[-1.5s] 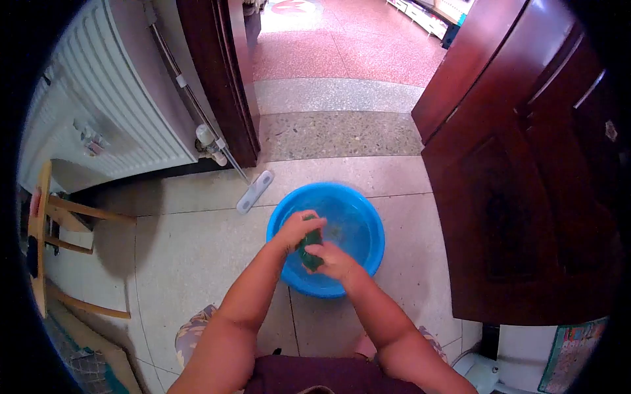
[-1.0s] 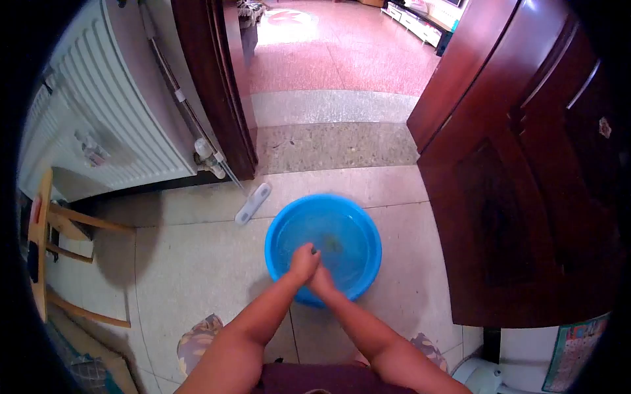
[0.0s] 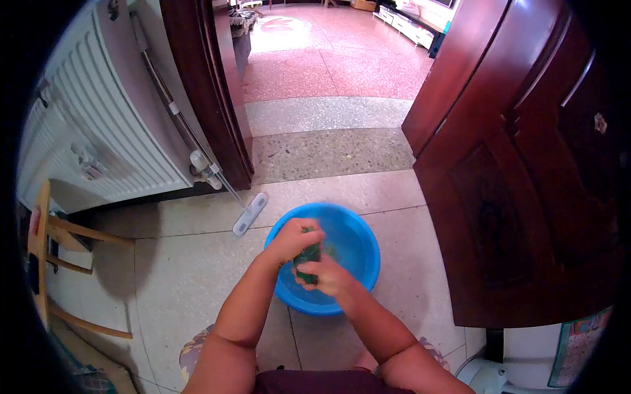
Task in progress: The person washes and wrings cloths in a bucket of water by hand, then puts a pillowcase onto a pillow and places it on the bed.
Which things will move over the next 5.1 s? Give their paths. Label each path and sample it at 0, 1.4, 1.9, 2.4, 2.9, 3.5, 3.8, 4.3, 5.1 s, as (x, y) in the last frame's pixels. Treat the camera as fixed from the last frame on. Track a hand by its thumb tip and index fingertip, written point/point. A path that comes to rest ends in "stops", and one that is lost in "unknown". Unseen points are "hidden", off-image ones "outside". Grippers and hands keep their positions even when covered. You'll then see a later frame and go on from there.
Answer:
green cloth: (309, 256) (306, 217) (293, 217) (290, 219) (301, 226) (245, 225) (291, 261) (272, 245) (300, 234)
left hand: (322, 237)/(316, 242) (255, 196)/(270, 194) (249, 183)/(272, 193) (274, 210)/(280, 193) (242, 196)/(248, 178) (222, 192)/(232, 201) (293, 230)/(300, 232) (270, 211)/(286, 210) (297, 229)/(308, 227)
right hand: (301, 266)/(298, 261) (340, 218)/(328, 212) (317, 213)/(307, 215) (323, 205)/(308, 203) (353, 198)/(347, 188) (281, 283)/(279, 272) (309, 218)/(310, 204) (295, 228)/(285, 210) (318, 218)/(293, 215)

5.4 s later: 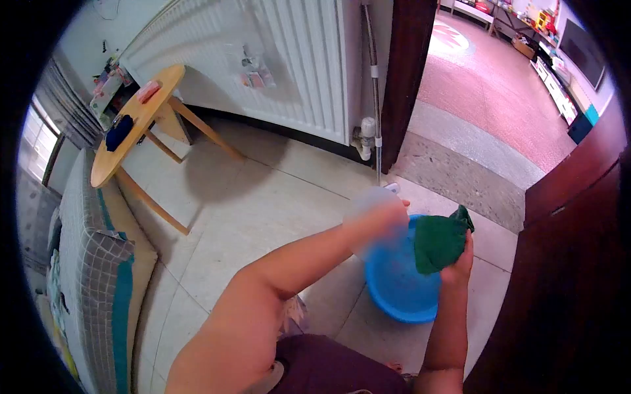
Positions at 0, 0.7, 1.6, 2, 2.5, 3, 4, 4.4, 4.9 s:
green cloth: (440, 240) (277, 179) (142, 101) stops
blue plastic basin: (414, 269) (414, 269) (417, 268) (412, 269) (376, 264) (330, 251) (297, 243) stops
left hand: (405, 215)/(409, 208) (267, 163)/(272, 163) (379, 240)/(375, 235) (376, 244)/(375, 241) (338, 233)/(334, 235) (293, 211)/(285, 215) (262, 209)/(260, 209) (294, 182)/(292, 176) (388, 103)/(375, 94)
right hand: (466, 229)/(451, 220) (410, 252)/(406, 250) (464, 290)/(459, 289) (458, 290)/(453, 291) (419, 293)/(417, 297) (368, 289)/(369, 289) (331, 279)/(328, 280) (349, 277)/(346, 278) (388, 267)/(383, 267)

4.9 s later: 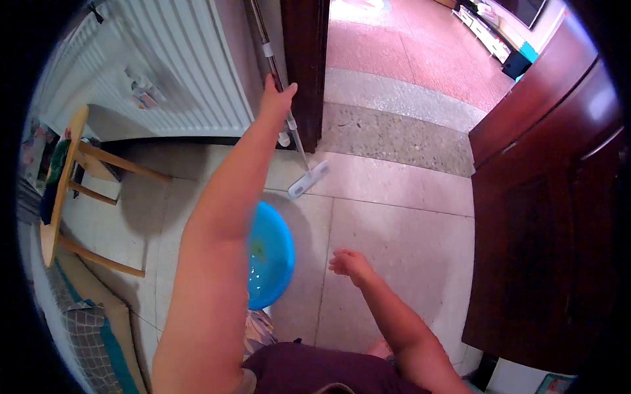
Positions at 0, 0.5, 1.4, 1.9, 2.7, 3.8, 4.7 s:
flat mop with metal handle: (279, 87) (251, 105) (179, 115) stops
left hand: (291, 81)/(276, 74) (254, 100)/(253, 89) (183, 135)/(174, 130) (311, 283)/(314, 278) (318, 326)/(319, 326) outside unknown
right hand: (339, 253)/(334, 254) (344, 257)/(341, 257) (342, 256)/(339, 258) (352, 242)/(350, 242) (455, 349)/(454, 349) unknown

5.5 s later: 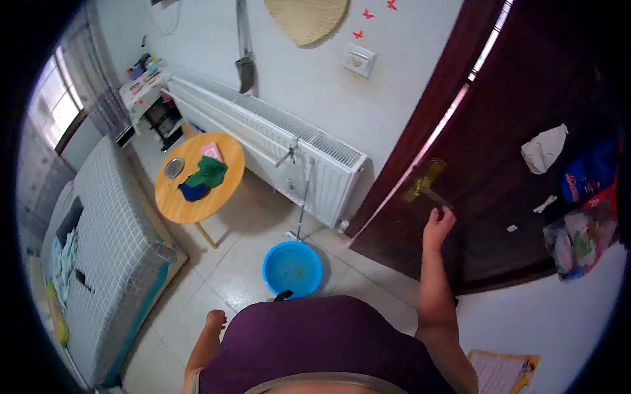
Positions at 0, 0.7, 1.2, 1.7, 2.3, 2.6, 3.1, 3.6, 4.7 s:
dark red wooden door: (493, 177) (463, 162) (485, 172) (485, 191) (453, 153) stops
left hand: (225, 313)/(225, 314) (235, 332)/(234, 333) (237, 324)/(239, 325) (238, 337)/(238, 336) (236, 338)/(235, 337) (229, 371)/(231, 372) outside outside outside
right hand: (436, 210)/(445, 208) (430, 159)/(443, 157) (427, 159)/(431, 159) (430, 161)/(441, 160) (411, 192)/(416, 186) (312, 268)/(312, 260) (249, 322)/(249, 316) (225, 292)/(228, 289) (151, 314)/(152, 311)

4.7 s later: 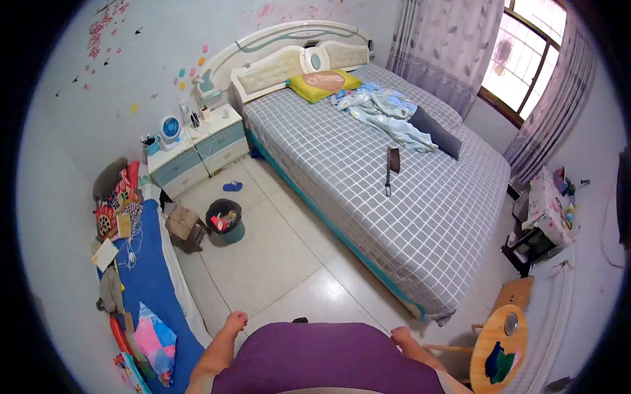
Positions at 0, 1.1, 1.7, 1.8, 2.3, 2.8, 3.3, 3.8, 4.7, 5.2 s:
yellow pillow with motorcycle print: (323, 83) (323, 83) (323, 83) (323, 83) (323, 83) (323, 83) (323, 83) (323, 85) (319, 89) (327, 141)
left hand: (246, 316)/(247, 321) (250, 221)/(251, 224) (243, 165)/(241, 168) (261, 147)/(259, 150) (269, 143)/(267, 147) (289, 119)/(288, 122) (307, 102)/(307, 102) (312, 101)/(310, 103) (318, 93)/(318, 96) (318, 113)/(319, 115)
right hand: (391, 335)/(394, 336) (347, 189)/(347, 194) (329, 177)/(330, 182) (329, 176)/(331, 181) (350, 168)/(349, 170) (323, 165)/(323, 169) (302, 150)/(303, 154) (305, 148)/(305, 152) (317, 148)/(318, 152) (340, 161)/(332, 167)

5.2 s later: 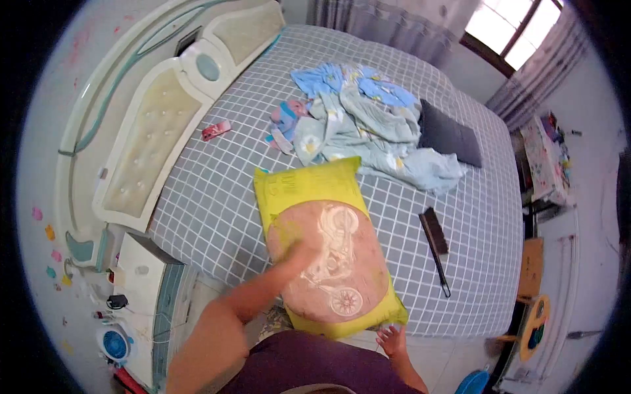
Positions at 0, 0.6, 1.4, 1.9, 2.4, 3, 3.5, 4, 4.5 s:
small pink and red phone: (216, 130) (216, 130) (221, 124) (246, 130) hidden hidden hidden hidden hidden
blue and pink pillow towel: (287, 123) (287, 123) (287, 123) (287, 123) (281, 124) (199, 202) (155, 282) (166, 328) (180, 331)
left hand: (316, 256)/(315, 252) (261, 220)/(257, 212) (227, 139)/(225, 122) (250, 139)/(259, 125) (271, 153)/(273, 138) (161, 200)/(181, 185) (113, 292)/(111, 267) (150, 334)/(139, 322) (179, 340)/(180, 336)
right hand: (404, 326)/(388, 326) (338, 235)/(349, 225) (301, 203)/(315, 194) (300, 203)/(315, 195) (302, 200)/(314, 191) (281, 219)/(290, 209) (176, 262)/(171, 253) (158, 324)/(158, 323) (171, 329)/(174, 326)

